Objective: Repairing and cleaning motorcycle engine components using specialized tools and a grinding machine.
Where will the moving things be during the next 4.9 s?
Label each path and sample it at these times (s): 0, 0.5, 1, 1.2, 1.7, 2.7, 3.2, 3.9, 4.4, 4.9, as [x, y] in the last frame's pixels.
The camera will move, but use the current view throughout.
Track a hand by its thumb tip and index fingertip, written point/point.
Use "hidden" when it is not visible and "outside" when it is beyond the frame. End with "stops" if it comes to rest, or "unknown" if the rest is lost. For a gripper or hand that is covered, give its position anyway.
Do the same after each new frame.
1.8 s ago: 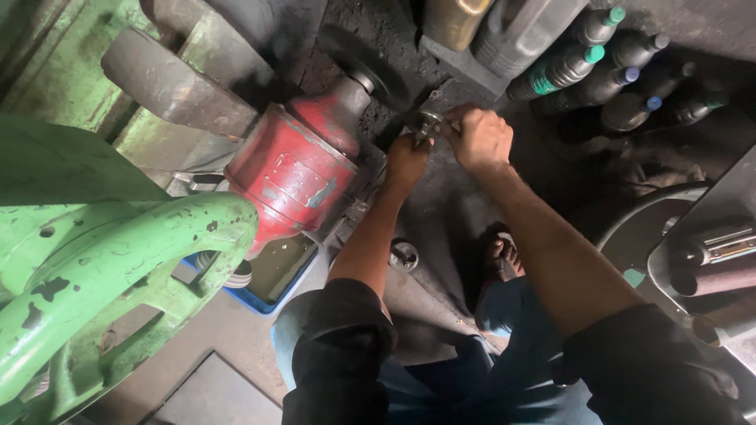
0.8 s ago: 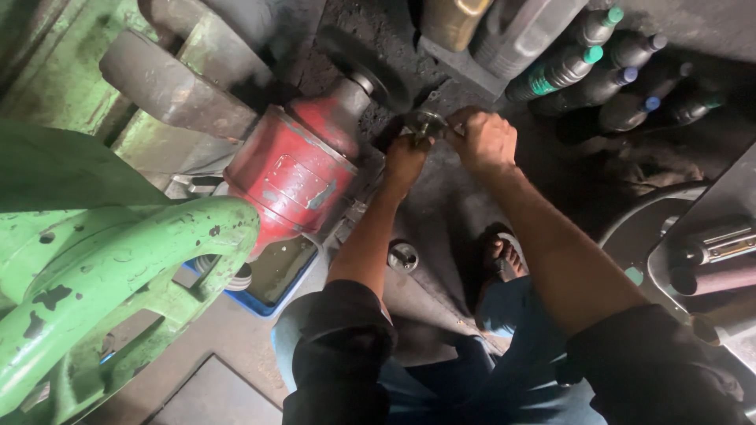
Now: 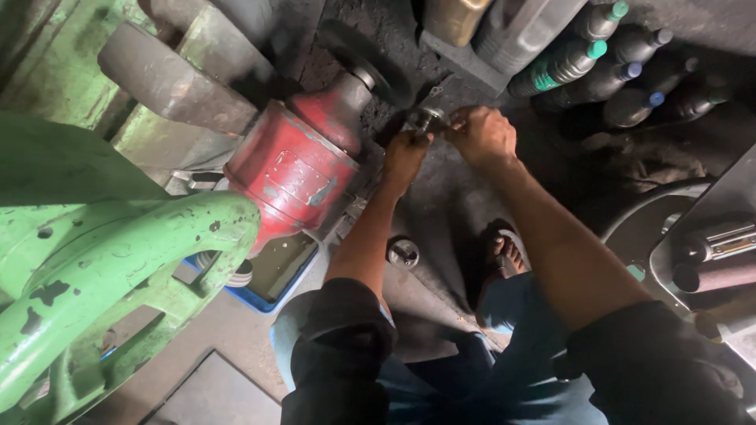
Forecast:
right hand: [447, 134]/[450, 121] [436, 118]/[440, 102] [446, 131]/[454, 116] [438, 129]/[454, 112] [449, 136]/[458, 123] [446, 132]/[457, 120] [436, 129]/[451, 115] [437, 121]/[451, 106] [444, 133]/[458, 121] [436, 121]/[449, 107]

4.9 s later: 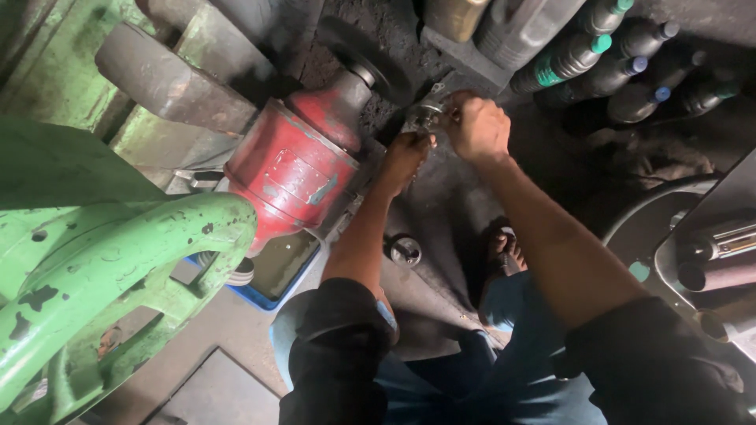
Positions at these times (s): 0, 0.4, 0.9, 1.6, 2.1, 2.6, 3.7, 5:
left hand: [434, 138]/[427, 151] [432, 130]/[427, 132] [432, 130]/[419, 135] [430, 131]/[422, 136] [427, 134]/[422, 138] [429, 133]/[422, 137] [426, 126]/[426, 137] [420, 123]/[425, 143]
right hand: [439, 118]/[452, 103] [436, 123]/[449, 108] [449, 130]/[454, 119] [444, 134]/[457, 121] [443, 136]/[452, 118] [447, 121]/[460, 108] [441, 110]/[471, 98] [438, 116]/[449, 102]

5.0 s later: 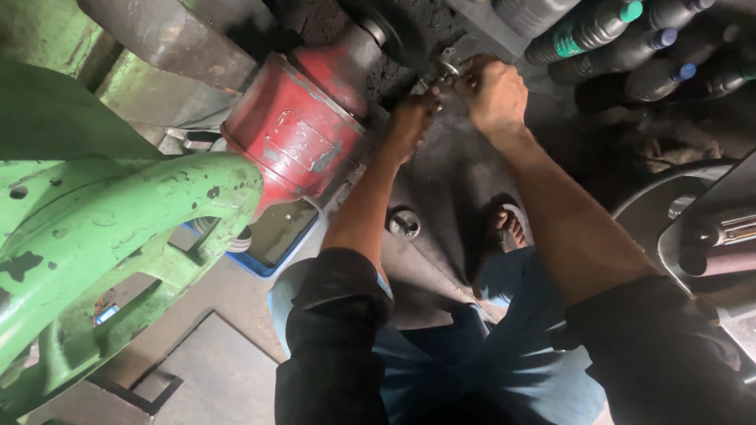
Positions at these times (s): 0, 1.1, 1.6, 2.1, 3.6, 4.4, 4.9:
left hand: [434, 90]/[437, 112] [447, 85]/[449, 79] [440, 97]/[440, 83] [442, 90]/[434, 79] [447, 98]/[440, 85] [437, 94]/[437, 88] [444, 108]/[438, 103]
right hand: [456, 84]/[468, 68] [460, 83]/[461, 74] [464, 87]/[461, 75] [448, 84]/[446, 68] [456, 96]/[462, 80] [451, 87]/[447, 72] [455, 99]/[453, 87]

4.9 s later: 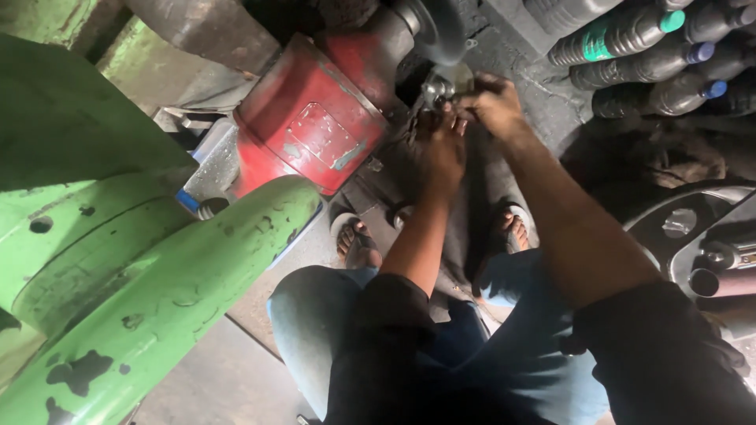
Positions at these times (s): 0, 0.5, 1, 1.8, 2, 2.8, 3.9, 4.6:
small metal crankshaft with round flange: [448, 85] [471, 69] [458, 87] [444, 67] [453, 67] [485, 78] [482, 75] [459, 92]
left hand: [448, 108]/[442, 103] [459, 94]/[451, 82] [446, 107]/[446, 92] [440, 86]/[447, 91] [444, 86]/[450, 88] [468, 89]/[466, 81] [465, 92]/[471, 88] [446, 109]/[447, 101]
right hand: [462, 101]/[461, 88] [470, 89]/[475, 76] [472, 98]/[471, 79] [453, 89]/[452, 76] [459, 91]/[458, 75] [489, 92]/[500, 72] [478, 97]/[485, 76] [470, 107]/[467, 85]

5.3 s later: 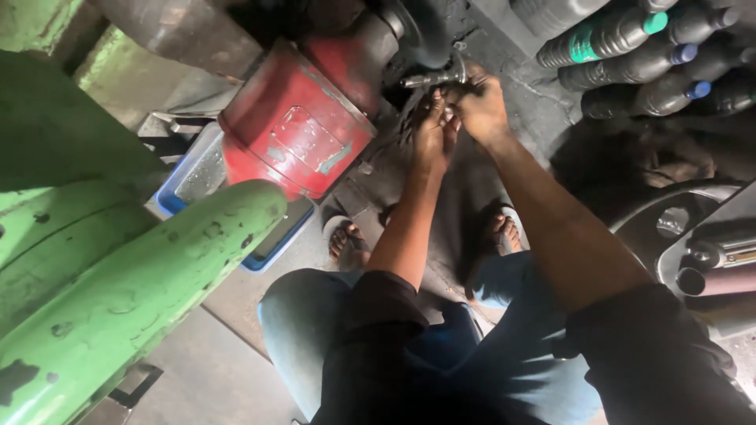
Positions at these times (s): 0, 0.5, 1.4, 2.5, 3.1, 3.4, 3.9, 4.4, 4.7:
small metal crankshaft with round flange: [444, 76] [455, 74] [456, 67] [441, 80] [448, 74] [440, 96] [442, 73] [462, 65] [440, 80]
right hand: [451, 93]/[444, 73] [455, 91]/[460, 78] [459, 89]/[463, 71] [451, 96]/[453, 77] [451, 91]/[456, 77] [455, 88]/[456, 76] [444, 95]/[444, 81] [465, 85]/[470, 77] [450, 95]/[448, 85]

